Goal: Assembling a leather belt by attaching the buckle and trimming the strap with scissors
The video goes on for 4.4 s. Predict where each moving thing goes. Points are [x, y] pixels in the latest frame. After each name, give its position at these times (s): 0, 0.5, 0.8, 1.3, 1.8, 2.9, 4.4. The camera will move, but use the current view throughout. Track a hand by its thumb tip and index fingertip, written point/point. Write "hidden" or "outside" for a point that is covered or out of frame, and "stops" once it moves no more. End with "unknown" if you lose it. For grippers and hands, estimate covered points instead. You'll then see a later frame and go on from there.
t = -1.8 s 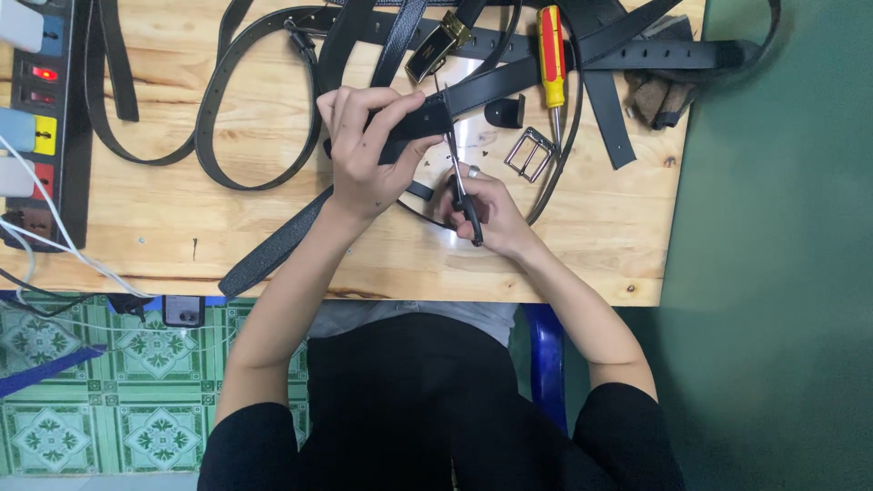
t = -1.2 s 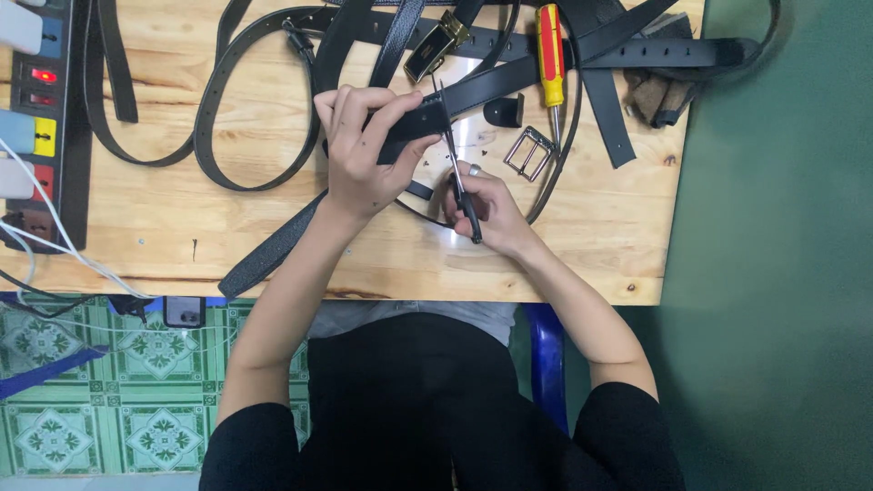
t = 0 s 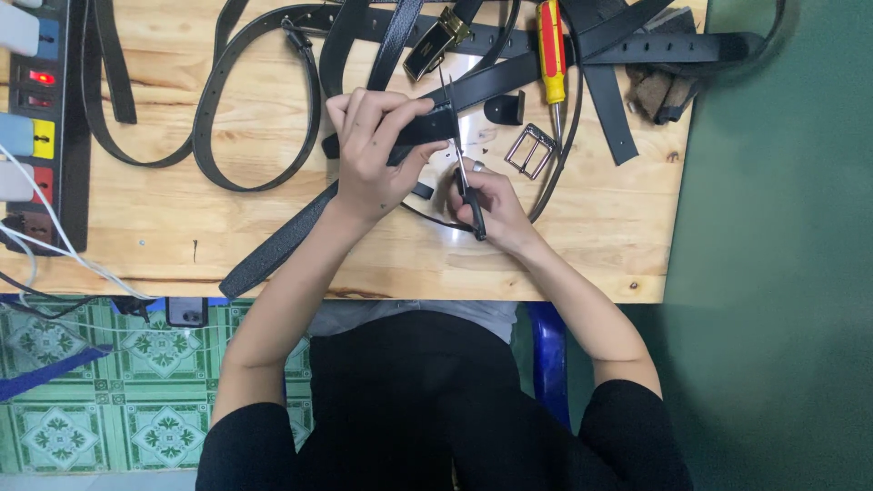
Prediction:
left hand: [447, 137]/[428, 102] [446, 135]/[422, 101] [455, 142]/[442, 108] [455, 143]/[442, 105] [453, 141]/[437, 105] [455, 143]/[442, 109] [455, 153]/[444, 109]
right hand: [461, 212]/[461, 213] [453, 213]/[460, 215] [448, 207]/[449, 206] [442, 207]/[450, 206] [447, 201]/[459, 213] [446, 202]/[455, 216] [460, 207]/[455, 203]

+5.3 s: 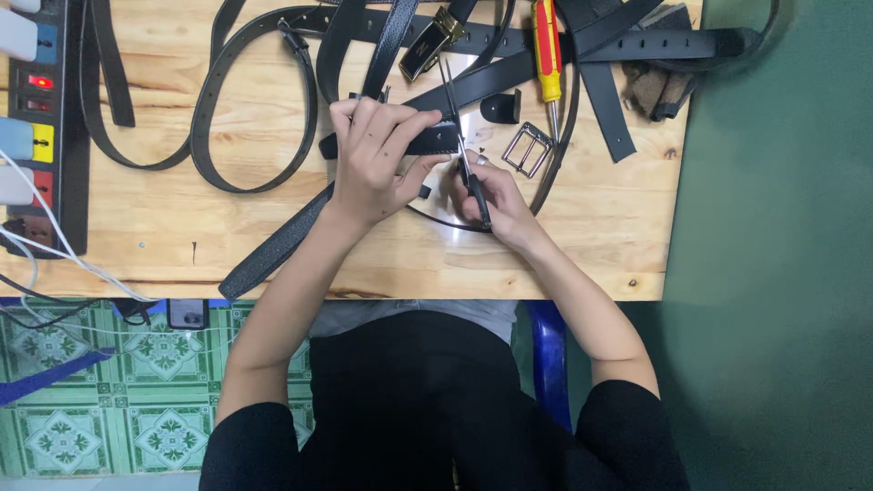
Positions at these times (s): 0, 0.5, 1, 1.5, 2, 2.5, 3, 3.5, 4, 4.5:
black-handled scissors: [464, 154] [457, 152] [467, 154] [460, 158] [461, 154] [459, 152] [469, 154] [466, 156] [459, 162] [550, 164]
left hand: [452, 152]/[441, 112] [444, 150]/[435, 107] [437, 138]/[420, 101] [444, 147]/[432, 107] [443, 149]/[438, 110] [445, 149]/[432, 116] [441, 146]/[426, 114] [440, 137]/[423, 104] [439, 137]/[423, 104] [461, 171]/[462, 138]
right hand: [458, 203]/[458, 204] [450, 198]/[456, 206] [461, 201]/[450, 205] [458, 205]/[453, 209] [456, 205]/[458, 209] [454, 206]/[459, 207] [467, 200]/[449, 206] [466, 205]/[446, 209] [459, 208]/[448, 208] [467, 187]/[479, 131]

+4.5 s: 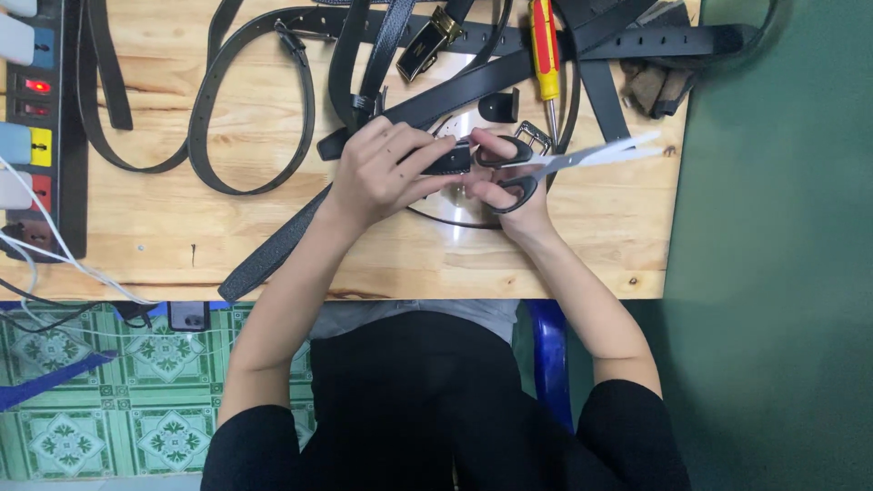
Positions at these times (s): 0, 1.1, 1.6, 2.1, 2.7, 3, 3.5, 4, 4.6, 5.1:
black-handled scissors: [548, 164] [526, 174] [473, 148] [462, 169] [447, 158] stops
left hand: [458, 171]/[459, 138] [442, 152]/[431, 114] [428, 124]/[396, 92] [424, 125]/[396, 91] [423, 120]/[396, 89] [427, 123]/[403, 88] stops
right hand: [465, 187]/[477, 131] [450, 189]/[456, 195] [450, 178]/[433, 185] [450, 192]/[451, 202] [450, 210]/[459, 212] [452, 218]/[451, 209] [453, 216]/[450, 211] [453, 217]/[451, 210] [448, 208]/[448, 212] [443, 196]/[452, 203]

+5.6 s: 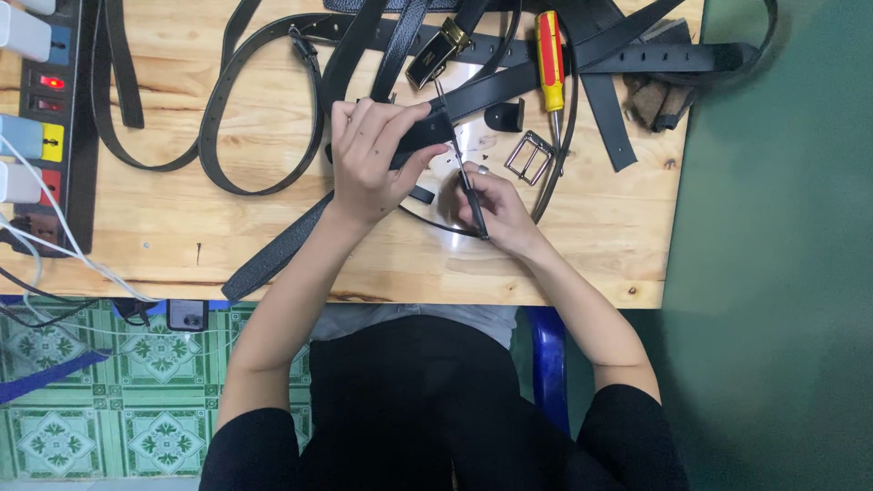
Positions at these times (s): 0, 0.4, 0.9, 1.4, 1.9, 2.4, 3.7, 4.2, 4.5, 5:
black-handled scissors: [460, 164] [458, 163] [463, 164] [462, 165] [461, 162] [464, 161] [619, 183] [624, 173] [605, 132] [689, 65]
black leather belt strap without buckle: [304, 225] [305, 227] [309, 227] [308, 228] [305, 226] [306, 226] [303, 236] [298, 236] [282, 249] [339, 227]
left hand: [446, 140]/[430, 105] [449, 143]/[429, 102] [456, 150]/[443, 113] [454, 152]/[440, 111] [453, 150]/[439, 110] [457, 156]/[446, 116] [458, 158]/[446, 120] [454, 162]/[448, 122] [469, 114]/[470, 72] [521, 130]/[524, 106]
right hand: [455, 214]/[461, 210] [449, 213]/[459, 214] [451, 206]/[454, 209] [446, 206]/[456, 212] [446, 201]/[455, 212] [450, 197]/[458, 214] [601, 213]/[619, 223] [607, 201]/[601, 212] [578, 157]/[570, 163] [533, 115]/[575, 104]

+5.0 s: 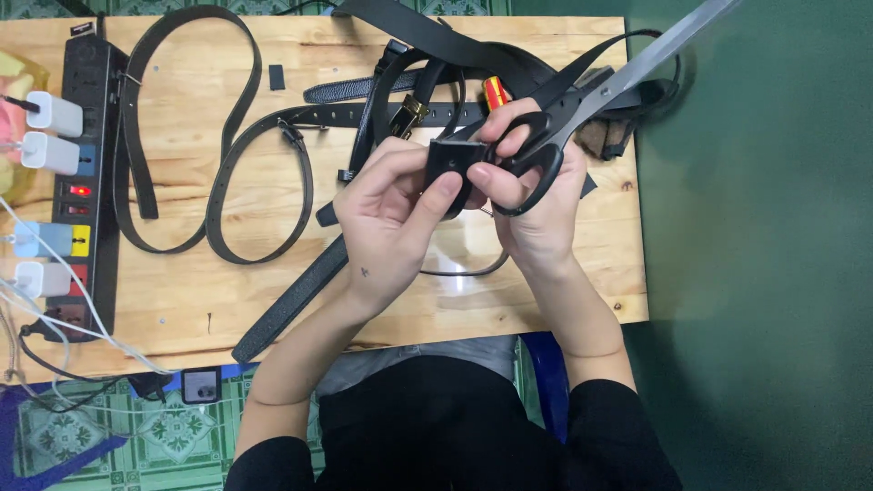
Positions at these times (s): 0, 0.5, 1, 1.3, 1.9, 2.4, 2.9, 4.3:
black-handled scissors: [580, 109] [525, 94] [517, 145] [498, 167] [495, 177] [483, 174] [476, 184] [486, 192]
left hand: [458, 175]/[457, 156] [434, 162]/[438, 166] [445, 153]/[452, 169] [447, 174]/[454, 194] [441, 183]/[453, 188] [438, 176]/[446, 167] [441, 179]/[452, 200] [449, 194]/[448, 195]
right hand: [470, 162]/[504, 149] [505, 150]/[516, 153] [597, 200]/[605, 152] [570, 225]/[586, 176] [573, 233]/[583, 182] [557, 225]/[585, 190] [545, 241]/[574, 189] [551, 247]/[579, 187]

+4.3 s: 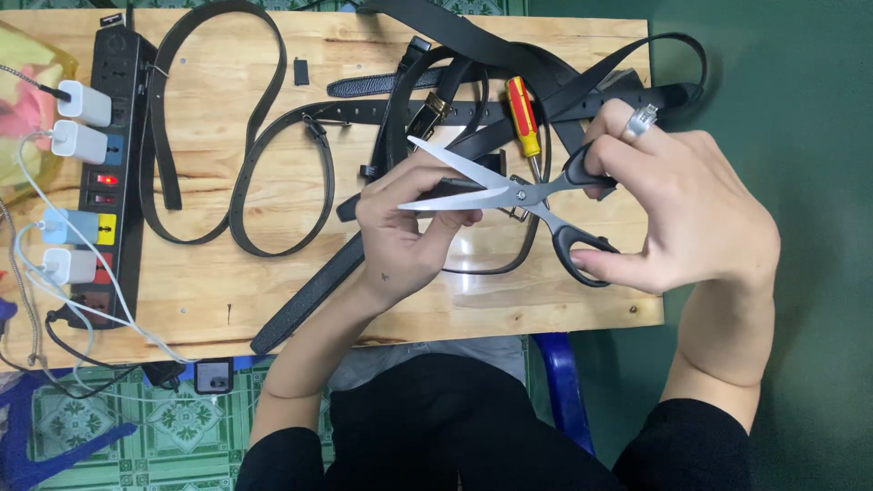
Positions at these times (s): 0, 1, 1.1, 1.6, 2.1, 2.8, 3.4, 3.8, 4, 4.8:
black-handled scissors: [524, 195] [502, 198] [516, 183] [592, 204] stops
black leather belt strap without buckle: [337, 269] [331, 274] [329, 276] [364, 250] [354, 260] [308, 288] [317, 282] stops
left hand: [476, 196]/[475, 196] [465, 191]/[468, 204] [447, 181]/[454, 177] [393, 143]/[402, 123] [401, 157]/[401, 132] [414, 164]/[415, 147] [440, 193]/[418, 144] [437, 196]/[427, 160] [440, 199]/[433, 161] [442, 200]/[438, 162]
right hand: [574, 251]/[604, 191] [560, 238]/[595, 197] [567, 229]/[603, 196] [583, 233]/[612, 232] [611, 229]/[629, 222] [675, 335]/[718, 319] [569, 132]/[604, 109] [536, 141]/[545, 132] [527, 163]/[527, 161] [542, 173]/[579, 158]

